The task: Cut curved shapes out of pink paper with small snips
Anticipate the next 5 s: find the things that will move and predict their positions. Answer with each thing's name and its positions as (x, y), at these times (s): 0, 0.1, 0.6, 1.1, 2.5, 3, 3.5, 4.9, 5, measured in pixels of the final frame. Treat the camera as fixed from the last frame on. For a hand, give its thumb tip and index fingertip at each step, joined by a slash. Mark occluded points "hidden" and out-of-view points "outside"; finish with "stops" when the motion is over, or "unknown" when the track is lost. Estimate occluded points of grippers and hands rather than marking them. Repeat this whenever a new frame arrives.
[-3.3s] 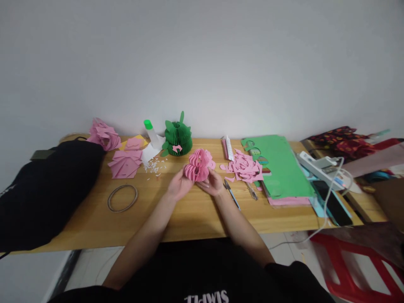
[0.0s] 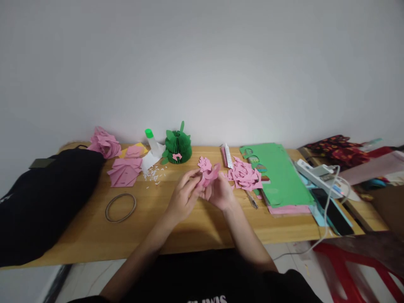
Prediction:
pink honeycomb paper ornament: (209, 177) (208, 178) (205, 189) (195, 196) (199, 198) (199, 198) (199, 198) (196, 199) (195, 200)
left hand: (203, 187)/(207, 178) (203, 187)/(206, 179) (205, 189)/(206, 177) (200, 184)/(195, 181) unknown
right hand: (209, 166)/(201, 172) (209, 168)/(200, 172) (207, 171)/(196, 178) (204, 174)/(191, 190) unknown

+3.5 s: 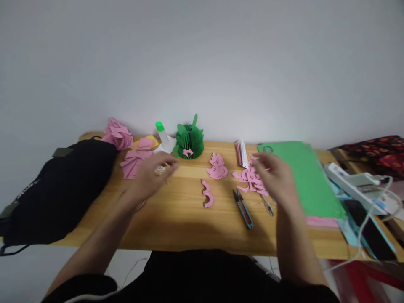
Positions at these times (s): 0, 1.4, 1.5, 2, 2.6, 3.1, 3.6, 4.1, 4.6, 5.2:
pink honeycomb paper ornament: (207, 194) (205, 196) (204, 197) (205, 200) (206, 207) (207, 210) (206, 209) (205, 210) (203, 213) (209, 192)
left hand: (177, 161)/(176, 153) (208, 186)/(205, 179) (208, 186)/(206, 179) (209, 187)/(206, 180) (207, 185)/(206, 182) (205, 186)/(202, 190) (204, 185)/(201, 189) (202, 185)/(199, 189) (198, 186)/(196, 193) (157, 175)/(159, 174)
right hand: (245, 160)/(244, 155) (202, 199)/(202, 196) (202, 200)/(202, 197) (203, 203)/(201, 205) (205, 211)/(198, 209) (207, 212)/(199, 214) (205, 213)/(199, 211) (205, 212)/(198, 213) (203, 214)/(199, 217) (213, 198)/(210, 197)

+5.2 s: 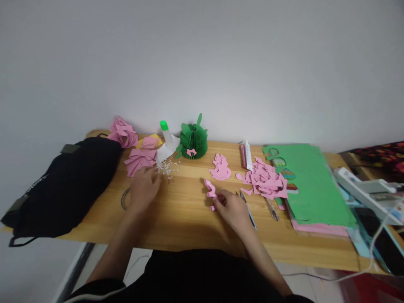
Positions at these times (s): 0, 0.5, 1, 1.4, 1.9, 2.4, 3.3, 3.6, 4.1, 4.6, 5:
pink honeycomb paper ornament: (211, 193) (208, 192) (208, 192) (208, 193) (204, 200) stops
pink origami bow: (140, 160) (140, 160) (142, 158) (143, 159) (130, 155) (41, 172) (35, 185) (34, 185) (36, 186) (84, 166) (139, 160)
plain pink paper sheet: hidden hidden hidden hidden (144, 166) (144, 166) (148, 158) (147, 154) (141, 148) (143, 127) (198, 141)
left hand: (159, 174)/(162, 172) (136, 172)/(130, 169) (137, 163)/(127, 158) (137, 163)/(128, 160) (127, 159)/(124, 159) (62, 188)/(52, 188) (54, 200)/(47, 201) (55, 199)/(46, 200) (55, 202)/(48, 199) (93, 180)/(85, 179) (130, 153)/(131, 153)
right hand: (215, 198)/(213, 198) (212, 197)/(213, 197) (211, 197)/(213, 198) (210, 196)/(213, 197) (212, 194)/(216, 193) (146, 169)/(149, 161) (152, 157)/(155, 151) (151, 153)/(154, 148) (145, 142)/(148, 146) (154, 127)/(150, 123) (219, 147)/(213, 144)

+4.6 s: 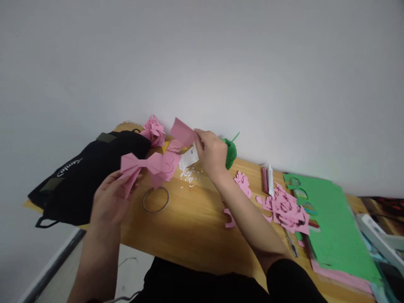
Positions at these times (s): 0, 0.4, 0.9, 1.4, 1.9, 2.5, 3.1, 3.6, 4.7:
pink origami bow: (141, 166) (167, 162) (170, 165) stops
plain pink paper sheet: (184, 133) (244, 161) (249, 199) (247, 220) (237, 225) (231, 239) (206, 215) (214, 216) (237, 182)
blue-handled snips: (268, 236) (268, 236) (268, 236) (268, 236) (268, 236) (268, 236) (261, 238) (263, 233) (290, 252)
left hand: (131, 176)/(123, 173) (158, 153)/(157, 153) (161, 165)/(158, 154) unknown
right hand: (197, 136)/(191, 131) (269, 174)/(262, 169) (269, 204)/(266, 205) (264, 212)/(263, 220) (255, 215)/(253, 223) (246, 222)/(243, 230) (262, 251)/(262, 238) (255, 229)/(248, 236) (295, 239)/(265, 241)

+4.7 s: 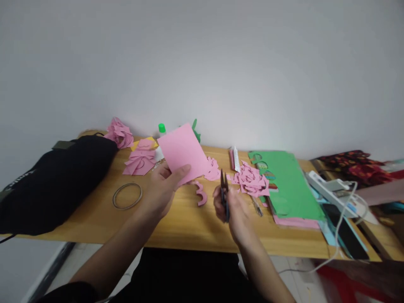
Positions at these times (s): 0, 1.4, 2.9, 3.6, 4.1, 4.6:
blue-handled snips: (225, 195) (204, 179) (204, 183) stops
left hand: (192, 166)/(187, 166) (185, 162)/(184, 159) (188, 163)/(188, 158) (193, 165)/(189, 161) (194, 169)/(190, 163) (194, 167)/(189, 164)
right hand: (229, 186)/(214, 197) (210, 176)/(205, 196) (212, 180)/(208, 201) stops

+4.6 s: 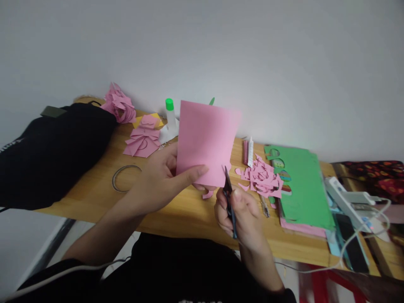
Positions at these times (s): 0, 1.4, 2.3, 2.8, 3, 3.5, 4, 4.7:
plain pink paper sheet: (206, 144) (214, 150) (217, 153) (217, 155) (214, 142) (217, 147) stops
blue-handled snips: (230, 202) (230, 204) (230, 204) (230, 206) (228, 210) (223, 215) stops
left hand: (212, 171)/(206, 165) (209, 173)/(208, 166) (211, 171)/(208, 165) (208, 170)/(202, 169) (205, 159)/(201, 156) (207, 161)/(205, 156) stops
right hand: (233, 189)/(222, 210) (233, 192)/(225, 213) (232, 191)/(224, 212) (232, 195)/(224, 215) (232, 198)/(223, 218) (223, 203)/(218, 224) stops

